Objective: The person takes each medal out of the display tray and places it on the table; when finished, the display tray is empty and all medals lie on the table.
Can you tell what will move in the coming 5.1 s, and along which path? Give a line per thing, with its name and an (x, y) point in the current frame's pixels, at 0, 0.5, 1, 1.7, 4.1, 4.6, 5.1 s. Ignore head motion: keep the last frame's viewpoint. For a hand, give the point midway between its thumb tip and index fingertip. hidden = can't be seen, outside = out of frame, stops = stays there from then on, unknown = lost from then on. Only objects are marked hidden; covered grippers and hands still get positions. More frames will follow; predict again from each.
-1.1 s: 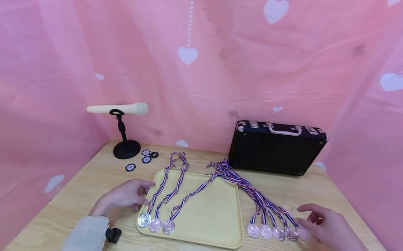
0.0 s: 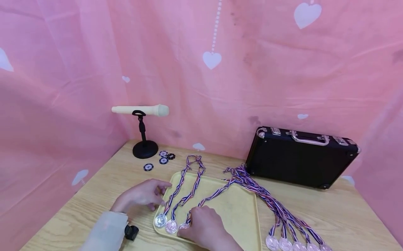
medal with striped ribbon: (184, 228) (200, 226) (201, 225) (231, 197) outside outside outside
right hand: (193, 232) (205, 228) (206, 228) (233, 201) (352, 250) outside outside

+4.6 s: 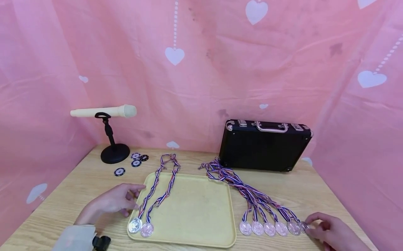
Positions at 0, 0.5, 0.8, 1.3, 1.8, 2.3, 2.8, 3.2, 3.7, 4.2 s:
medal with striped ribbon: (147, 229) (147, 229) (147, 229) (147, 229) (147, 229) (147, 228) (149, 227) (160, 223) (167, 219) (173, 211)
right hand: (310, 228) (307, 228) (306, 229) (308, 218) (233, 211) (158, 229) (160, 227) (167, 223) (173, 221) (176, 215)

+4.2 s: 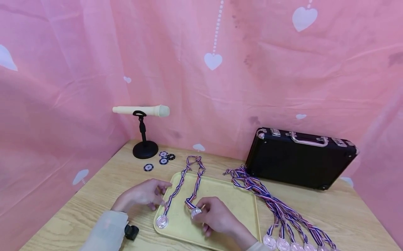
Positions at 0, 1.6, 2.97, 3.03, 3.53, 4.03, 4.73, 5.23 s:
medal with striped ribbon: (196, 213) (291, 175) (358, 250) outside outside outside stops
right hand: (200, 218) (297, 176) (360, 248) (360, 250) outside unknown

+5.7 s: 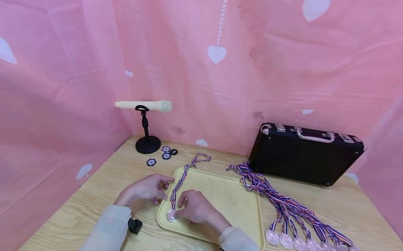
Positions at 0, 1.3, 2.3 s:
medal with striped ribbon: (172, 216) (188, 202) (247, 169)
right hand: (181, 214) (191, 204) (248, 169)

